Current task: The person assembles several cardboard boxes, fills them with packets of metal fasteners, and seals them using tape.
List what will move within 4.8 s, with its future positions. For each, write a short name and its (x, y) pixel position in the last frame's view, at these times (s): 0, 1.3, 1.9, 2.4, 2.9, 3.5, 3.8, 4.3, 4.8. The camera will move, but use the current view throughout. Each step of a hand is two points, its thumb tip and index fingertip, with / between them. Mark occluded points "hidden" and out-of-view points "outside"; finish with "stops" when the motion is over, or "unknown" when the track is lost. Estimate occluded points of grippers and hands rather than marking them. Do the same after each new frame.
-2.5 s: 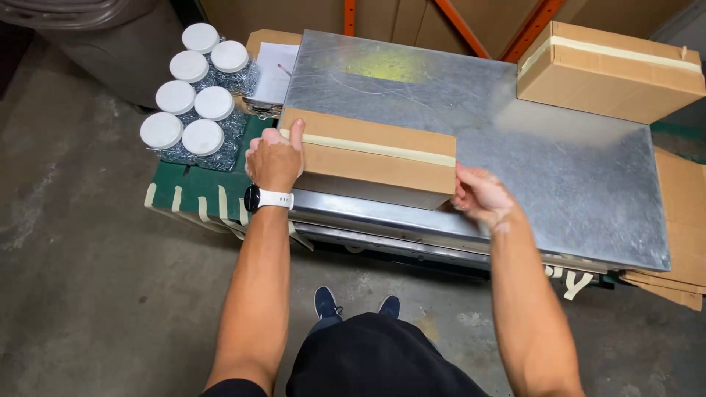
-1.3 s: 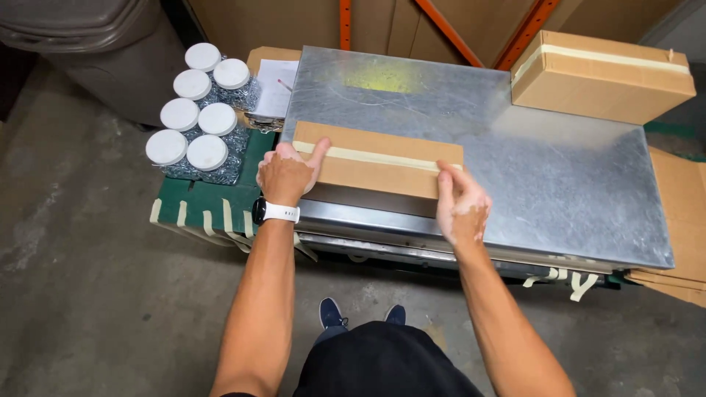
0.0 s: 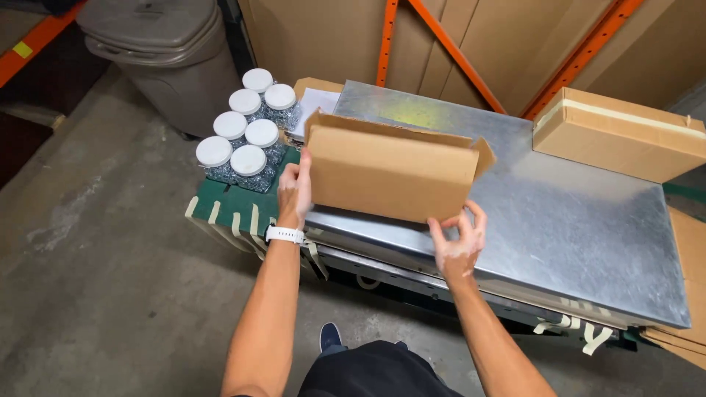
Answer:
long cardboard box: (394, 169) (389, 191) (391, 191) (391, 192) (398, 196) (396, 199) (391, 194) (388, 189) (383, 184)
white-lidded jar of fasteners: (253, 170) (253, 170) (253, 170) (259, 167) (262, 169) (359, 156) (372, 165) (363, 181) (356, 177)
left hand: (305, 149)/(311, 176) (303, 165)/(299, 172) (312, 174)/(302, 155) (269, 178)/(250, 144) (276, 181)/(248, 150) (343, 152)/(333, 133) (364, 151)/(350, 150) (344, 186)/(351, 160) (338, 240)/(314, 168)
right hand: (431, 220)/(447, 230) (378, 242)/(396, 151) (386, 228)/(391, 158) (416, 241)/(414, 162) (411, 240)/(413, 163) (373, 229)/(402, 147) (368, 229)/(402, 145) (372, 231)/(394, 152) (405, 250)/(447, 200)

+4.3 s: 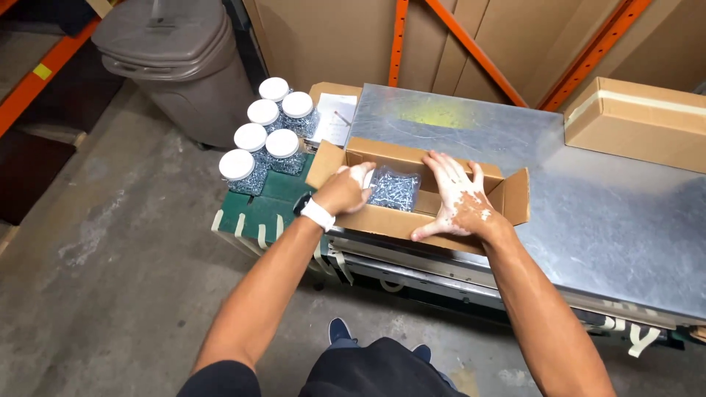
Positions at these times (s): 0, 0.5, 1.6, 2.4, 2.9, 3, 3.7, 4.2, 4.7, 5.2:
strip of masking tape: (343, 267) (343, 267) (343, 267) (341, 262) (396, 196) (395, 196) (395, 174) (392, 174) (396, 177) (404, 178)
left hand: (370, 195)/(375, 168) (372, 254)/(343, 181) (333, 192)/(317, 171) (343, 261)/(341, 260) (380, 150)/(375, 144) (374, 146)/(369, 146) (340, 151)/(348, 153) (333, 164)/(331, 173) (336, 167)/(328, 172) (353, 153)/(340, 171)
right hand: (405, 243)/(423, 159) (441, 261)/(485, 208) (384, 209)/(388, 171) (384, 210)/(383, 179) (402, 196)/(401, 197) (391, 197)/(396, 194) (460, 176)/(473, 192) (456, 182)/(462, 193) (457, 185)/(457, 192) (455, 190)/(456, 197)

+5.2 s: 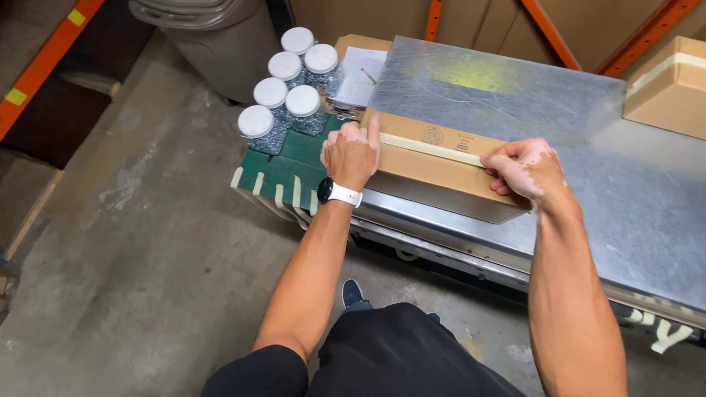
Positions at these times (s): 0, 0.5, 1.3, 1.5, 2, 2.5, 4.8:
long cardboard box: (439, 165) (443, 163) (443, 162) (440, 161) (445, 161) (441, 164) (591, 50)
strip of masking tape: (428, 149) (449, 151) (449, 153) (444, 152) (448, 155) (444, 155) (599, 28)
left hand: (376, 117)/(360, 137) (377, 124)/(354, 140) (407, 136)/(359, 139) (407, 138)/(357, 141) (407, 138)/(361, 141) (373, 156)/(349, 153) unknown
right hand: (485, 165)/(485, 173) (537, 169)/(540, 186) (529, 176)/(529, 198) (551, 164)/(547, 170) (506, 197)/(514, 177) (516, 201)/(544, 193) outside

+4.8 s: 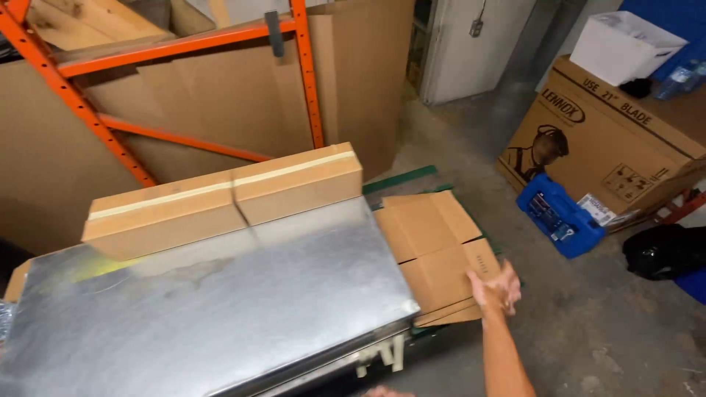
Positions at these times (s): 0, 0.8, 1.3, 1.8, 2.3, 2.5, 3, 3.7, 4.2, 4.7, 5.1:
small cardboard box: (436, 248) (440, 244) (458, 181) (142, 326) (30, 335) (8, 364) (57, 381) (10, 394) outside outside outside
right hand: (466, 266)/(507, 259) (504, 263)/(500, 260) (518, 192)/(511, 191) (213, 292)/(216, 297) (165, 265)/(135, 281) (119, 346)/(139, 310) (153, 334)/(152, 252) (100, 394)/(91, 350) outside/(16, 355) outside outside

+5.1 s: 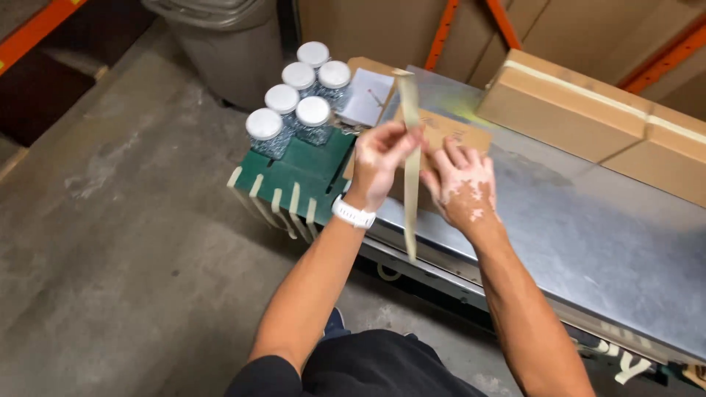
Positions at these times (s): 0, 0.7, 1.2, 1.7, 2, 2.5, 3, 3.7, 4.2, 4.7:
small cardboard box: (436, 160) (443, 169) (436, 170) (435, 169) (435, 168) (439, 167) (441, 170) (447, 166) (450, 170) (452, 164)
strip of masking tape: (411, 165) (445, 140) (435, 145) (433, 147) (439, 146) (450, 150) (459, 158) (467, 158) (469, 160) (468, 166)
left hand: (425, 132)/(423, 131) (398, 113)/(398, 112) (396, 121)/(386, 129) (391, 132)/(386, 142) (397, 128)/(351, 127) (415, 128)/(393, 139) (414, 131)/(393, 144) (413, 128)/(392, 142) (419, 130)/(394, 148) (432, 129)/(405, 137)
right hand: (420, 172)/(427, 152) (476, 164)/(478, 165) (470, 165)/(472, 173) (471, 166)/(472, 173) (469, 164)/(471, 171) (468, 162)/(472, 171) (492, 173)/(491, 191) (416, 171)/(420, 144) (470, 182)/(505, 160) (483, 163)/(510, 147)

